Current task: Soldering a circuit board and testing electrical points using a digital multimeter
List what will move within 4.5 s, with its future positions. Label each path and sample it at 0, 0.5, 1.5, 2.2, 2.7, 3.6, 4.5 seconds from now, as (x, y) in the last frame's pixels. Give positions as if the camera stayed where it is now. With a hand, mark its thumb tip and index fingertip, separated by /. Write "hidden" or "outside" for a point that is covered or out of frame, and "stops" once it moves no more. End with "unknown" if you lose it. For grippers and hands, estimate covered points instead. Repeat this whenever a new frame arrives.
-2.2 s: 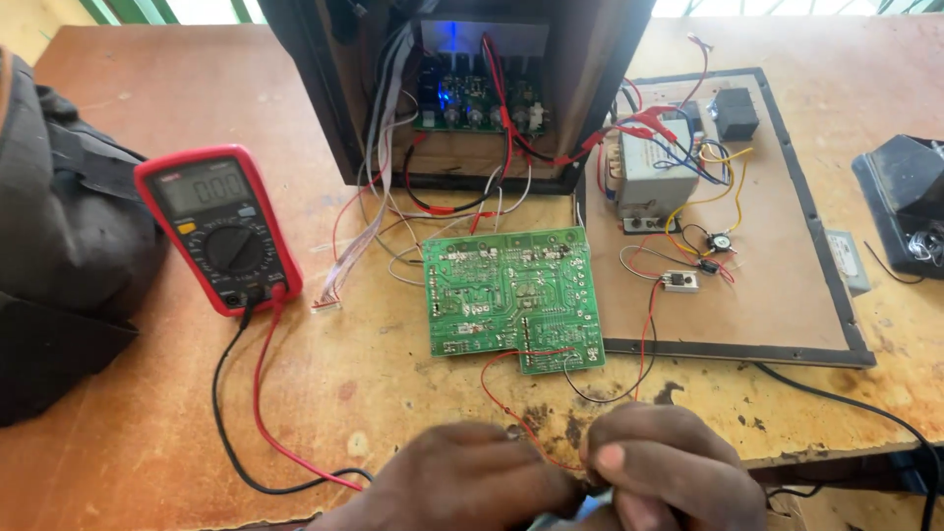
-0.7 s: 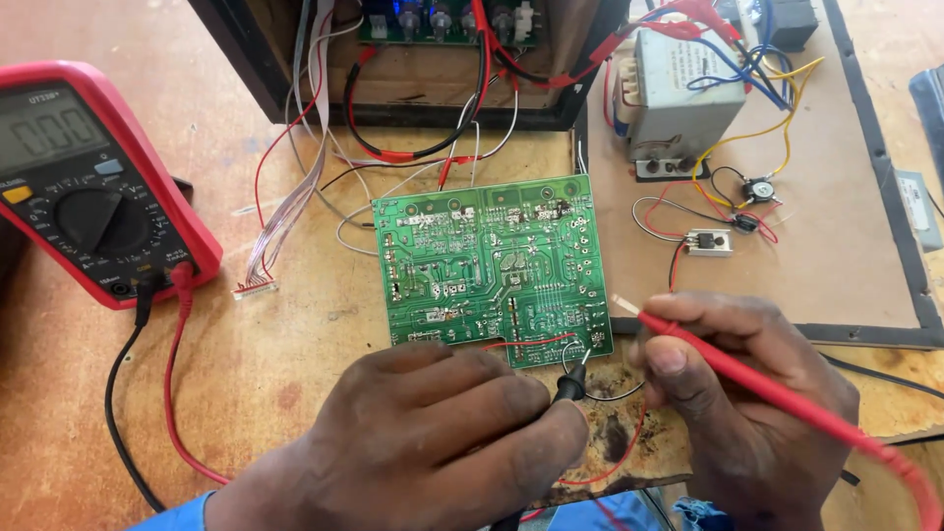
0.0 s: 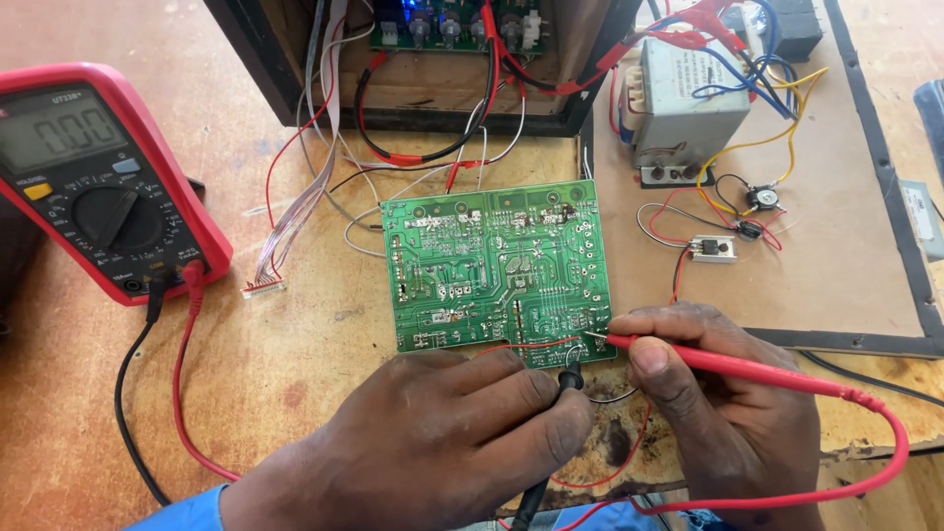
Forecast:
red multimeter probe: (723, 364) (717, 363) (706, 347) (732, 436) (705, 434) (701, 429) (668, 384)
black multimeter probe: (569, 385) (565, 379) hidden (609, 415) (601, 392) (599, 388) (613, 392)
left hand: (565, 424)/(575, 413) (560, 410)/(570, 404) (559, 399)/(595, 404) (614, 462)/(623, 440) (610, 428)/(611, 406) (614, 431)/(609, 398) (632, 397)/(627, 402)
right hand: (644, 347)/(620, 328) (636, 348)/(615, 331) (652, 335)/(629, 321) (650, 385)/(648, 357) (642, 392)/(641, 361) (640, 389)/(639, 359) (643, 378)/(646, 345)

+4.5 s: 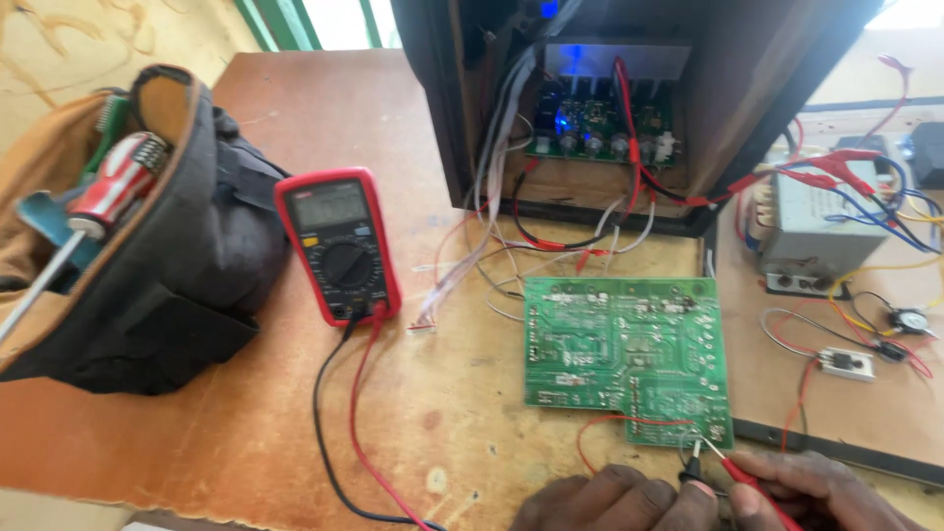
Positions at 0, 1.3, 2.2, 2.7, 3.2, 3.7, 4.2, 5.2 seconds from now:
red multimeter probe: (760, 494) (776, 527) (779, 523) (780, 525) (760, 504) (759, 503) (772, 524) (782, 529)
left hand: (709, 484)/(703, 487) (701, 513)/(702, 489) (711, 514)/(702, 493) (714, 519)/(698, 489) (722, 493)/(703, 491) (722, 491)/(704, 492) (709, 514)/(703, 498) (700, 507)/(700, 491)

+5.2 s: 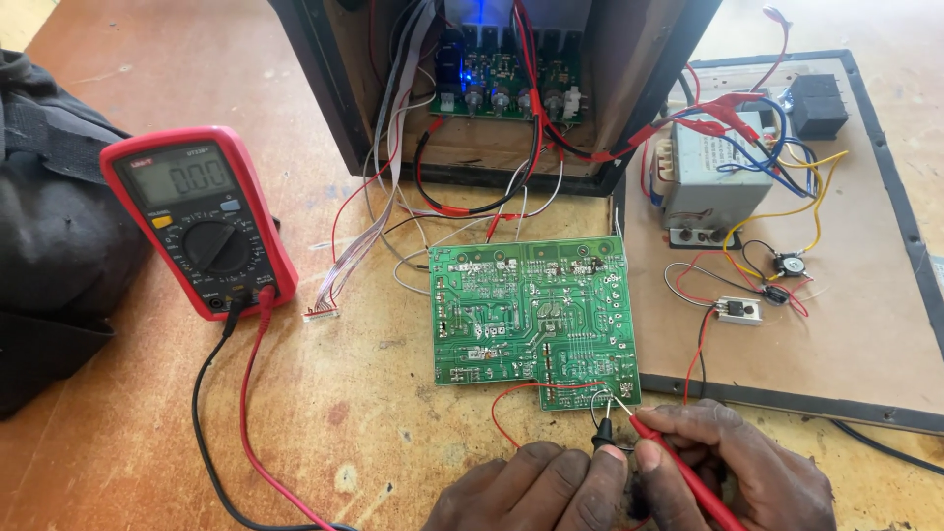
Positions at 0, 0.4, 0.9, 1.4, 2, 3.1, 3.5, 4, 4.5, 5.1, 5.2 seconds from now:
red multimeter probe: (687, 472) (676, 455) (677, 459) (677, 459) (681, 467) (711, 522) (699, 508) (694, 500) stops
black multimeter probe: (603, 435) (603, 439) (603, 439) (603, 439) (602, 440) (604, 456) (597, 448) stops
left hand: (612, 464)/(612, 449) (623, 458)/(610, 459) (616, 458)/(613, 454) (615, 462)/(614, 454) (611, 466)/(611, 455) (604, 504)/(615, 469) (596, 492)/(607, 463) (603, 485)/(605, 457) stops
right hand: (647, 435)/(644, 413) (645, 434)/(650, 405) (646, 432)/(648, 406) (645, 430)/(648, 406) (644, 434)/(642, 407) (642, 456)/(640, 428) (635, 449)/(631, 426) (639, 444)/(641, 421) (634, 455)/(639, 431) stops

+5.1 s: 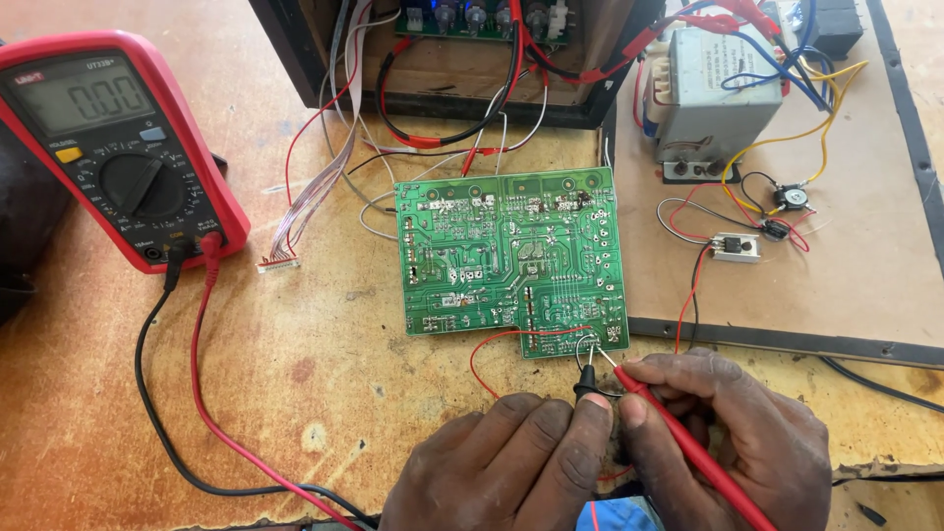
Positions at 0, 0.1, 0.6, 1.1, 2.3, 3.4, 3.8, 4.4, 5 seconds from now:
red multimeter probe: (686, 440) (686, 440) (685, 437) (684, 436) (681, 435) (668, 409) (706, 426) (768, 337) (760, 344)
right hand: (629, 393)/(635, 369) (628, 393)/(632, 369) (627, 391)/(634, 370) (629, 391)/(634, 367) (623, 392)/(628, 364) (631, 384)/(634, 352) (644, 381)/(657, 350) (688, 331)/(660, 318) (676, 336)/(650, 326)

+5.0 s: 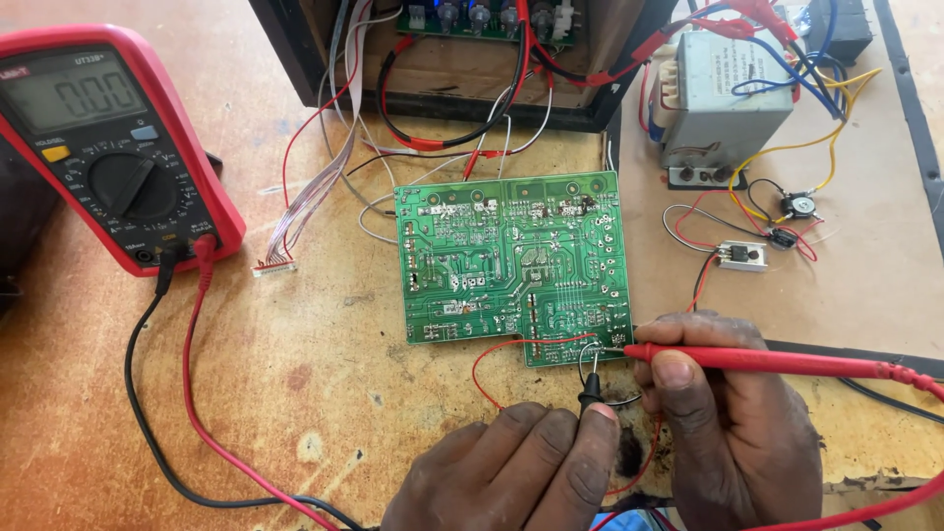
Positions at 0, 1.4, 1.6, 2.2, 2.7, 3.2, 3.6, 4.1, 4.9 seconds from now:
red multimeter probe: (760, 360) (749, 366) (758, 368) (746, 368) (748, 368) (746, 368) (736, 368) (739, 366) (745, 369)
left hand: (604, 441)/(604, 407) (619, 446)/(609, 423) (612, 440)/(611, 411) (608, 434)/(605, 405) (608, 432)/(608, 407) (608, 434)/(606, 405) (614, 420)/(608, 416) (619, 418)/(614, 418) (624, 426)/(618, 418)

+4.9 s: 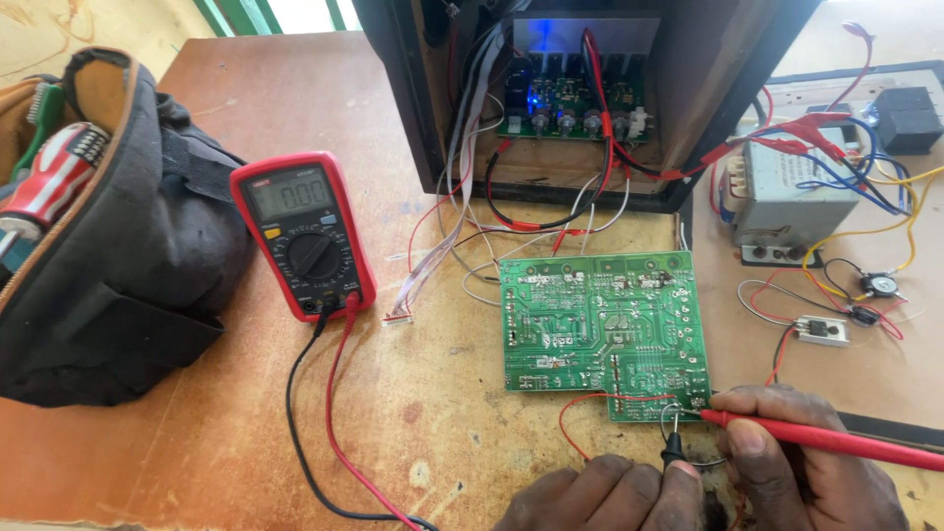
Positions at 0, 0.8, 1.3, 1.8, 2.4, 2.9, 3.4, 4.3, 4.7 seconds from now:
red multimeter probe: (819, 438) (849, 456) (788, 454) (806, 454) (831, 350) (836, 306) (830, 301) (823, 301) (814, 309)
black multimeter probe: (673, 451) (673, 449) (629, 446) (573, 439) (594, 362) (618, 338) (619, 302) (644, 319) (635, 329)
green and brown circuit board: (602, 330) (602, 330) (606, 329) (609, 309) (586, 273) (576, 262) (569, 246) (563, 251) (557, 260)
left hand: (691, 475)/(685, 466) (689, 481)/(685, 465) (651, 495)/(656, 454) (593, 493)/(595, 446) (602, 434)/(618, 359) (638, 402)/(657, 320) (642, 382)/(659, 287) (665, 394)/(678, 309) (673, 411)/(676, 320)
right hand: (742, 424)/(726, 401) (773, 421)/(757, 380) (701, 425)/(729, 410) (714, 407)/(729, 411) (718, 310)/(768, 337) (734, 275)/(784, 285) (732, 288)/(789, 284) (729, 284)/(783, 281) (724, 292)/(774, 299)

